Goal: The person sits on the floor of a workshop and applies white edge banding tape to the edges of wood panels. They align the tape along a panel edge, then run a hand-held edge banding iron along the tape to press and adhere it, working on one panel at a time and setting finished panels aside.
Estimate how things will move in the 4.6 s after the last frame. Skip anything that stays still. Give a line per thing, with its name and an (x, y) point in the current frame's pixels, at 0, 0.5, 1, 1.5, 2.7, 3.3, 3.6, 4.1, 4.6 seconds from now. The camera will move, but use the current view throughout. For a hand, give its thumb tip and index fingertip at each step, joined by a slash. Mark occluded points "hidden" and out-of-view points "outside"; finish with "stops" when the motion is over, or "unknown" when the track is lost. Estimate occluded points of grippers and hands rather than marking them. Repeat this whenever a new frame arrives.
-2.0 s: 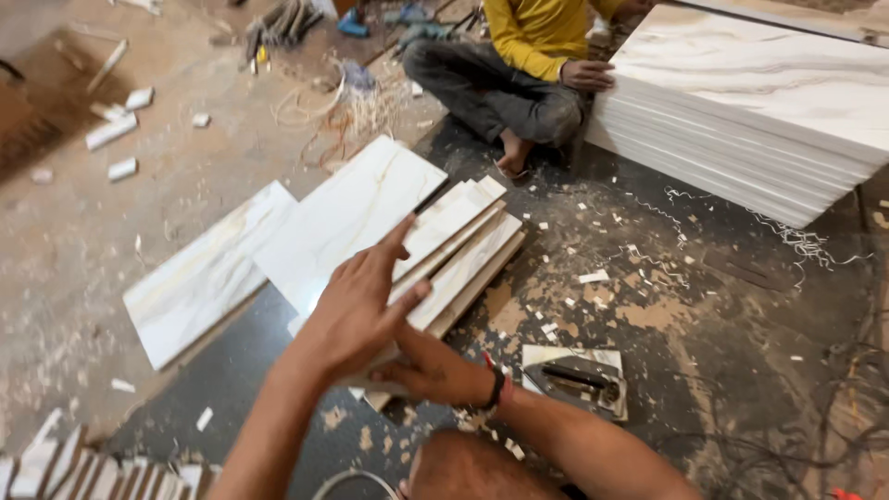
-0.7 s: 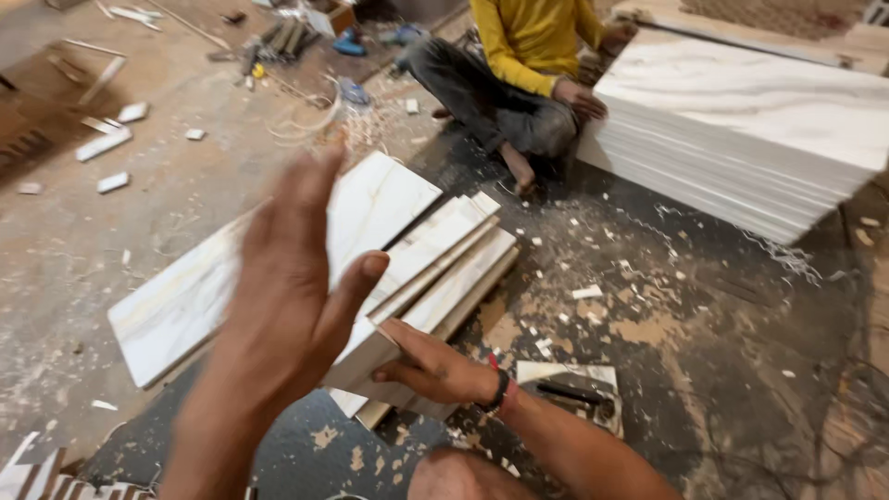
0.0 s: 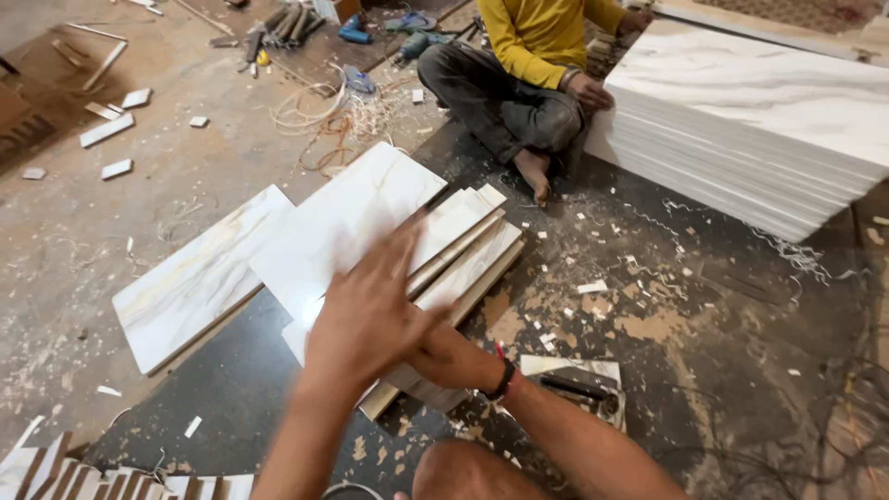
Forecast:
marble-patterned narrow wood panel: (420, 385) (362, 348) (414, 385) (427, 383) (459, 343) (437, 329) (428, 308) (404, 317) (404, 317)
coil of white edge banding tape: (351, 492) (351, 492) (351, 492) (351, 492) (351, 492) (351, 492) (351, 492) (351, 492) outside
left hand: (453, 311)/(416, 228) (591, 390)/(572, 211) (465, 286)/(433, 223) (483, 304)/(449, 233) outside/(357, 447) (405, 455)/(375, 418) (394, 418)/(372, 384) (386, 466)/(373, 442) unknown
right hand: (393, 348)/(383, 334) (400, 347)/(383, 314) (410, 344)/(396, 325) (435, 340)/(422, 326) (465, 364)/(459, 366) (457, 338)/(459, 329) (452, 324)/(457, 319) (449, 316)/(458, 305) (405, 314)/(402, 292)

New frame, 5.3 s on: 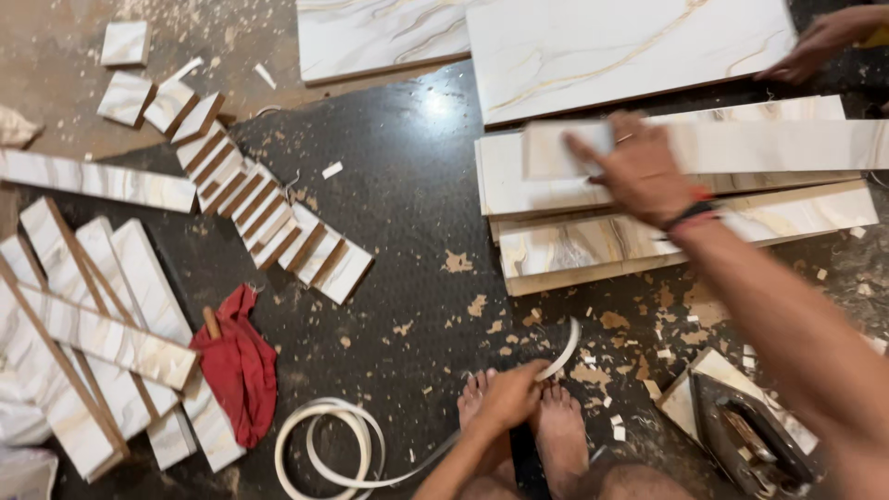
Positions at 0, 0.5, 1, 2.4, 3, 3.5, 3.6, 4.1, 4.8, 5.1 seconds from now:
marble-patterned narrow wood panel: (708, 147) (790, 275) (594, 313) (589, 350) (594, 333) (607, 359) (603, 356) (591, 349) (586, 341) (581, 340)
coil of white edge banding tape: (331, 447) outside hidden hidden hidden hidden hidden hidden hidden hidden
old metal iron with black handle: (750, 437) (750, 437) (750, 437) (750, 437) (750, 437) (751, 444) (758, 447) outside outside (863, 489)
left hand: (541, 383)/(548, 359) (477, 337)/(466, 304) (655, 343)/(653, 273) (611, 367)/(609, 343) (599, 347)/(596, 325) (613, 357)/(603, 331) (619, 350)/(608, 324) (621, 333)/(607, 300) (630, 319)/(587, 201) (621, 306)/(487, 161)
right hand: (575, 160)/(580, 107) (841, 223)/(876, 177) (616, 284)/(617, 242) (659, 312)/(672, 270) (729, 306)/(738, 253) (722, 389)/(723, 385) (719, 386)/(718, 382) outside (846, 68)/outside (776, 79)/(864, 19)

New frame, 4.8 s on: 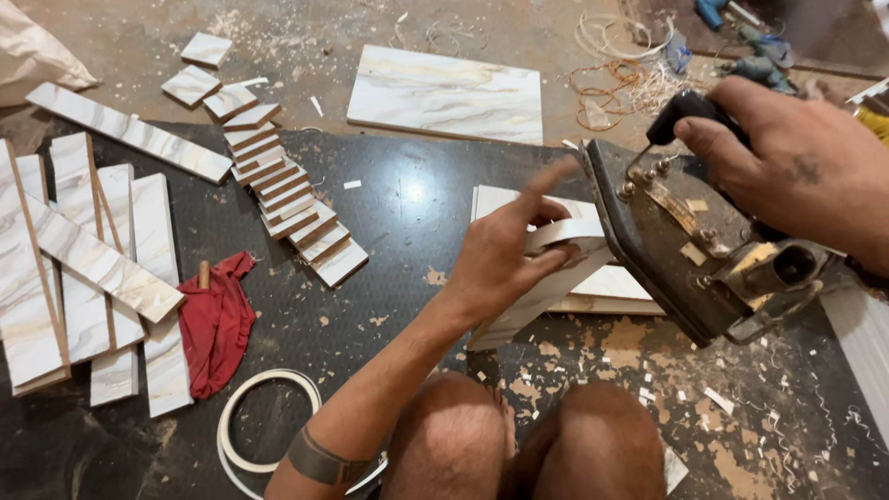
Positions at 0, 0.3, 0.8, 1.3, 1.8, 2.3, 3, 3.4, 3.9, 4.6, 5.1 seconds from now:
marble-patterned narrow wood panel: (546, 289) (541, 289) (539, 287) (542, 294) (542, 295) (541, 299) (557, 285) (559, 283) (564, 285) (536, 297) (535, 290)
coil of white edge banding tape: (271, 421) (269, 420) (262, 423) (263, 420) (267, 419) (270, 421) (296, 408) (313, 395) (337, 395) (330, 433) (341, 433)
old metal iron with black handle: (694, 236) (668, 226) (658, 225) (662, 226) (655, 230) (662, 234) (673, 342) (631, 458) (692, 448) stops
left hand: (580, 255)/(572, 167) (575, 249)/(524, 139) (564, 244)/(553, 212) (567, 252)/(566, 235) (564, 249)/(560, 235) (568, 254)/(550, 216) (547, 262)/(545, 246) (546, 256)/(536, 241) (546, 265)/(541, 247) (675, 218)/(667, 144) (718, 179)/(683, 101)
right hand: (684, 132)/(713, 130) (657, 124)/(691, 116) (651, 119)/(682, 104) (654, 119)/(689, 108) (649, 120)/(688, 106) (654, 135)/(691, 120) (661, 290)/(673, 285) (612, 431)/(616, 419) (634, 288)/(647, 245) (548, 286)/(562, 250) (545, 279)/(557, 260)

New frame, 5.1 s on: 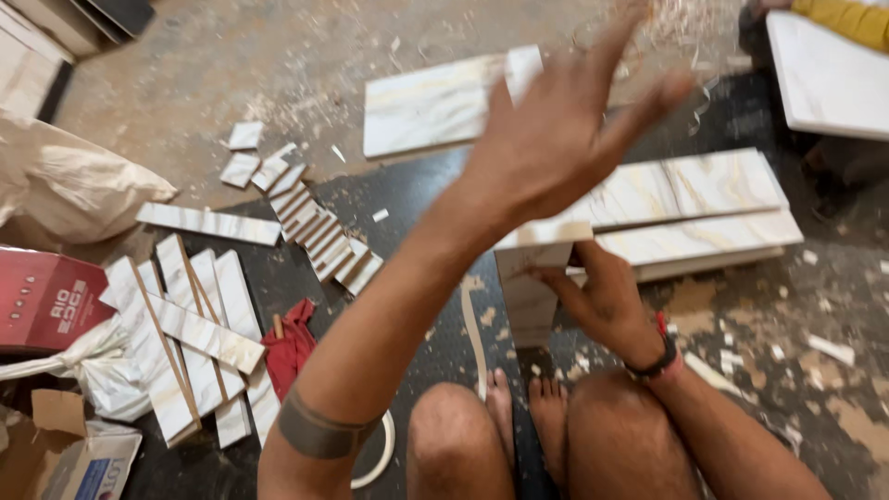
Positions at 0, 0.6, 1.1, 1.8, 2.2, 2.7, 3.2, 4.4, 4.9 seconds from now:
coil of white edge banding tape: (372, 447) (382, 455) (380, 453) (379, 446) (376, 444) (372, 446) (375, 443) (372, 448) (323, 432)
left hand: (657, 133)/(619, 57) (604, 158)/(594, 129) (620, 166)/(614, 145) (621, 169)/(611, 136) (611, 170)/(603, 123) (637, 164)/(627, 150) (564, 207)/(558, 198) (703, 178)/(681, 86) (582, 105)/(613, 79)
right hand: (539, 270)/(550, 247) (573, 261)/(582, 225) (576, 272)/(580, 235) (591, 234)/(592, 231) (603, 233)/(590, 231) (564, 262)/(568, 222) (561, 271)/(571, 241) (554, 267)/(554, 250) (554, 258)/(568, 230)

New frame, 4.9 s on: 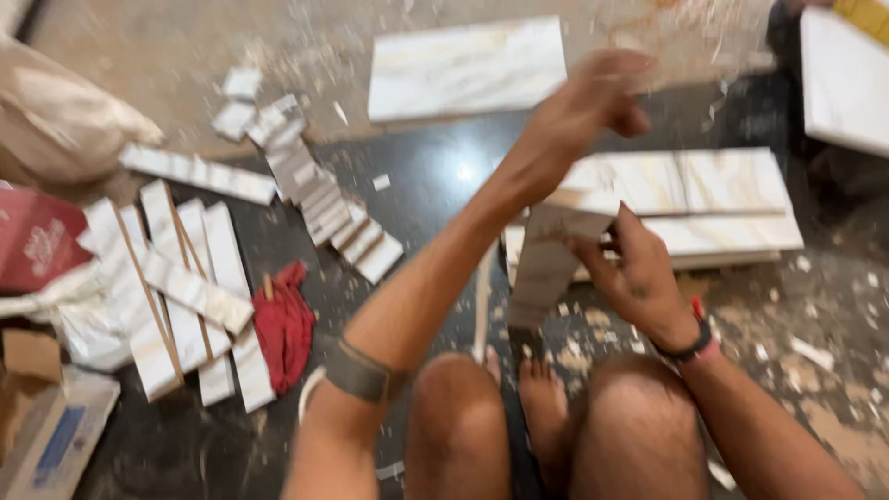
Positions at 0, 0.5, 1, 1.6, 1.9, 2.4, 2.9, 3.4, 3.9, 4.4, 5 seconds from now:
marble-patterned narrow wood panel: (549, 261) (551, 270) (577, 295) (557, 322) (542, 320) (544, 310) (530, 312) (516, 319) (514, 321) (510, 324) (487, 326)
coil of white edge banding tape: (317, 396) (340, 406) (342, 402) (343, 395) (341, 400) (352, 368) (356, 365) (349, 371) (348, 376) (347, 376) (388, 328)
old metal iron with black handle: (702, 413) (702, 413) (702, 413) (702, 413) (702, 413) (702, 413) (702, 413) (696, 409) (700, 318) (664, 309) (592, 300)
left hand: (625, 79)/(655, 57) (537, 315)/(532, 285) (455, 315)/(460, 302) (263, 317)/(243, 321) (284, 314)/(271, 315) (531, 318)/(543, 298) (563, 312)/(562, 304) (561, 321)/(559, 311) (563, 320)/(559, 311) (557, 322)/(555, 312) (550, 325)/(548, 314)
right hand: (567, 240)/(584, 213) (550, 262)/(554, 210) (670, 283)/(679, 269) (538, 385)/(536, 378) (614, 314)/(609, 303) (611, 300)/(615, 293) (665, 328)/(670, 316) (704, 410)/(714, 406) (715, 295)/(724, 302) (673, 291)/(686, 291) (589, 290)/(605, 288)

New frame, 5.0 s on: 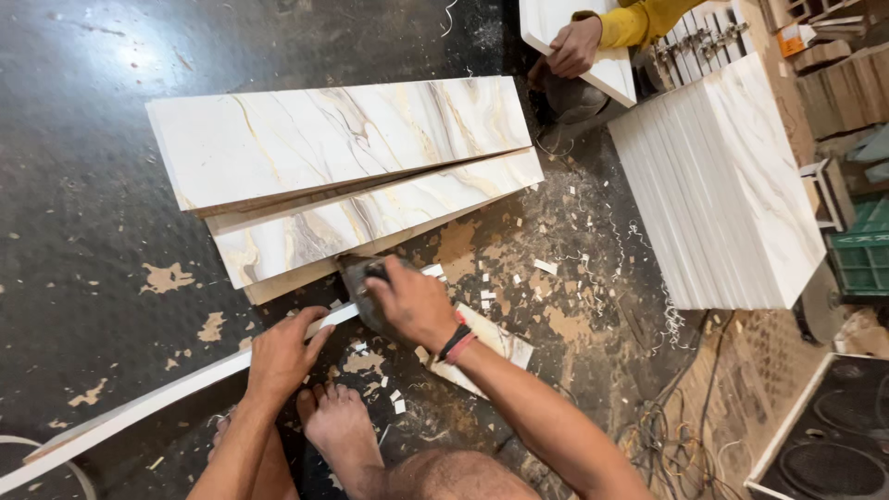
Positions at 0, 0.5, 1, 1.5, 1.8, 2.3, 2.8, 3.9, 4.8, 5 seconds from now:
marble-patterned narrow wood panel: (243, 364) (253, 355) (280, 345) (263, 346) (264, 344) (271, 342) (281, 347) (284, 344) (284, 345) (312, 331)
coil of white edge banding tape: (42, 469) (138, 407) (2, 453) outside (24, 445) (105, 420) outside outside outside outside
old metal iron with black handle: (378, 296) (385, 293) (449, 271) (359, 303) (351, 310) (344, 311) (454, 268) (350, 317) (340, 320) (296, 342)
left hand: (332, 327)/(323, 311) (303, 327)/(295, 316) (308, 329)/(300, 318) (292, 335)/(290, 318) (246, 359)/(242, 339) (250, 354)/(247, 335) (275, 358)/(273, 334) (240, 378)/(232, 360) (254, 376)/(242, 354) (252, 372)/(238, 360)
right hand: (369, 279)/(385, 268) (364, 275)/(367, 263) (434, 237)/(440, 239) (333, 288)/(343, 280) (316, 291)/(330, 286) (312, 290)/(315, 280) (443, 241)/(441, 229) (351, 307)/(351, 292) (327, 301)/(334, 293) (272, 326)/(285, 312)

